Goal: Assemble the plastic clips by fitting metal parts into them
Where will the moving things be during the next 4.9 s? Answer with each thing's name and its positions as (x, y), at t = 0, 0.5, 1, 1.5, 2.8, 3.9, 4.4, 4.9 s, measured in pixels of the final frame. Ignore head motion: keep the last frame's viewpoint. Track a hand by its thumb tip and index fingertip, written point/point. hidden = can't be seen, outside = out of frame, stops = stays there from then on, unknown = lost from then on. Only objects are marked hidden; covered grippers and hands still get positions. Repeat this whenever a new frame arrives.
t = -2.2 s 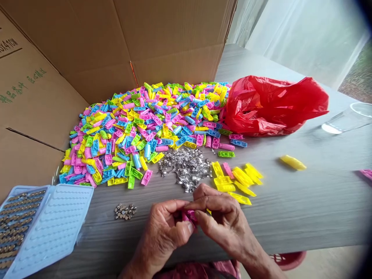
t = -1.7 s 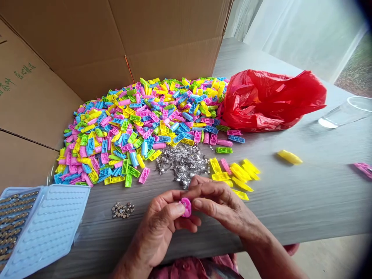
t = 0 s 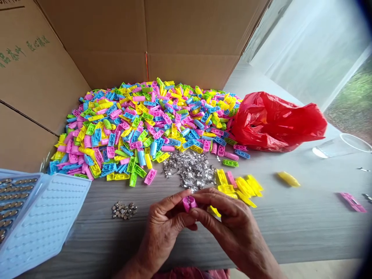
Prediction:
pink plastic clip half with metal insert: (187, 204) (176, 198) (176, 200) (169, 201) (177, 205) (180, 202) (180, 208) (181, 206)
pink plastic clip cover half: (192, 202) (183, 197) (184, 201) (196, 194) (190, 202) stops
left hand: (199, 214)/(193, 191) (186, 207)/(182, 189) (186, 206)/(183, 189) (170, 203)/(169, 180) (179, 206)/(186, 189) (182, 205)/(190, 191) (182, 206)/(189, 189) (183, 204)/(191, 192)
right hand: (190, 209)/(186, 206) (182, 200)/(180, 202) (180, 201)/(181, 206) (193, 198)/(192, 191) (195, 214)/(179, 209) (196, 214)/(179, 207) (202, 216)/(183, 212) (202, 214)/(183, 211)

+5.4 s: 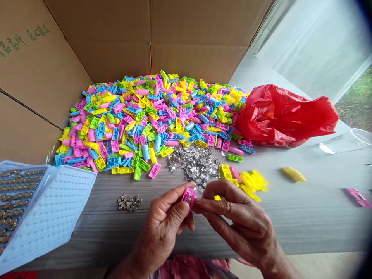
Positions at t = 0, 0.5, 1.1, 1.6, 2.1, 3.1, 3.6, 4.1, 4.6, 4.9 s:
pink plastic clip half with metal insert: (189, 199) (191, 197) (187, 200) (164, 190) (175, 204) (171, 200) (178, 203) (190, 208) (192, 204) (192, 199)
pink plastic clip cover half: (197, 194) (197, 194) (197, 194) (195, 200) (190, 204) (175, 198) (180, 200) (191, 205) (193, 202) (194, 196)
left hand: (190, 200)/(195, 183) (192, 202)/(196, 184) (189, 199)/(194, 184) (168, 191)/(167, 174) (183, 210)/(179, 194) (184, 212)/(180, 187) (186, 205)/(183, 185) (194, 216)/(192, 199) (202, 209)/(205, 198) (194, 203)/(191, 186)
right hand: (208, 209)/(193, 205) (208, 209)/(196, 202) (216, 204)/(204, 194) (193, 200)/(193, 202) (194, 213)/(187, 204) (180, 204)/(167, 198) (177, 210)/(177, 199) (189, 214)/(186, 190) (192, 214)/(188, 204) (190, 201)/(192, 196)

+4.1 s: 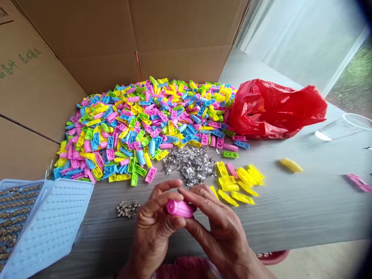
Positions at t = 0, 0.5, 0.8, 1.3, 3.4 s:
pink plastic clip half with metal insert: (180, 210) (184, 206) (184, 201) (183, 200) (186, 199)
pink plastic clip cover half: (181, 207) (185, 204) (186, 198) (185, 198) (188, 198)
left hand: (184, 218)/(181, 201) (193, 210)/(194, 199) (185, 206)/(182, 188) (184, 206)/(178, 180) (187, 200)/(186, 184)
right hand: (181, 217)/(176, 193) (184, 216)/(180, 207) (183, 203)/(183, 198) (185, 211)/(185, 199) (187, 209)/(190, 204)

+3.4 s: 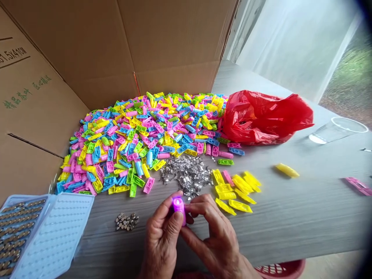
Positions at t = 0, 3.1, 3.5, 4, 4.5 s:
pink plastic clip half with metal insert: (178, 209) (295, 174) stops
pink plastic clip cover half: (181, 208) (296, 173) stops
pink plastic clip half: (149, 185) (149, 185) (149, 185) (146, 192) (145, 220)
left hand: (180, 210)/(182, 194) (188, 226)/(194, 227) (147, 233)/(151, 243) (132, 226)/(141, 226) (142, 218)/(143, 209)
right hand: (181, 219)/(183, 214) (210, 194)/(201, 189) (153, 186)/(147, 190) (146, 191)/(148, 195) (144, 228)/(137, 222)

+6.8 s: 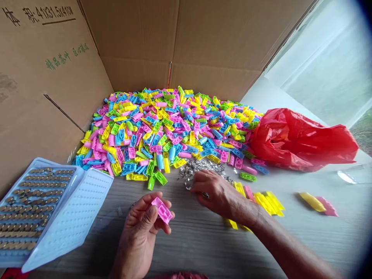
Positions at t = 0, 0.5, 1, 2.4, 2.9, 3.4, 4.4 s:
pink plastic clip half: (163, 210) (165, 211) (161, 209) (170, 212) (171, 213) (173, 215) (174, 217)
small metal part with wire legs: hidden hidden (195, 183) (181, 216) (183, 220) (184, 218) (182, 215)
left hand: (160, 203)/(161, 195) (163, 209)/(161, 200) (160, 207)/(158, 199) (166, 212)/(166, 199) (168, 215)/(166, 202) (172, 217)/(168, 203) (181, 219)/(177, 209)
right hand: (199, 188)/(196, 196) (191, 187)/(196, 195) (194, 185)/(193, 188) (187, 216)/(185, 228) (186, 222)/(187, 227) (186, 219)/(187, 227) (192, 217)/(188, 234)

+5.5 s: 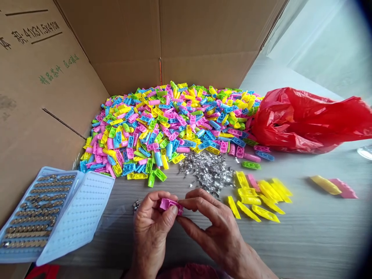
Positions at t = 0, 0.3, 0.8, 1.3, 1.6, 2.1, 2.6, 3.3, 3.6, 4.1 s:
pink plastic clip half: (171, 206) (174, 205) (182, 205) (164, 211) (163, 211) (160, 212) (160, 212) (160, 212) (160, 212) hidden
small metal part with wire legs: (179, 208) (181, 207) (188, 207) hidden hidden hidden hidden hidden hidden hidden
small button batteries: hidden hidden hidden hidden hidden hidden hidden (130, 222) (139, 222) (146, 217)
left hand: (175, 204)/(170, 198) (174, 211)/(170, 192) (164, 213)/(163, 200) (121, 228)/(125, 227) (125, 230)/(131, 230) (131, 229)/(137, 229) (134, 226)/(146, 235) (123, 219)/(138, 221) (134, 218)/(147, 218) (144, 213)/(156, 223)
right hand: (179, 218)/(175, 209) (182, 214)/(182, 210) (187, 207)/(184, 206) (171, 204)/(169, 208) (156, 208)/(160, 217) (152, 213)/(154, 220) (144, 221)/(143, 219) (138, 215)/(136, 226) (143, 214)/(134, 223) (154, 212)/(135, 219)

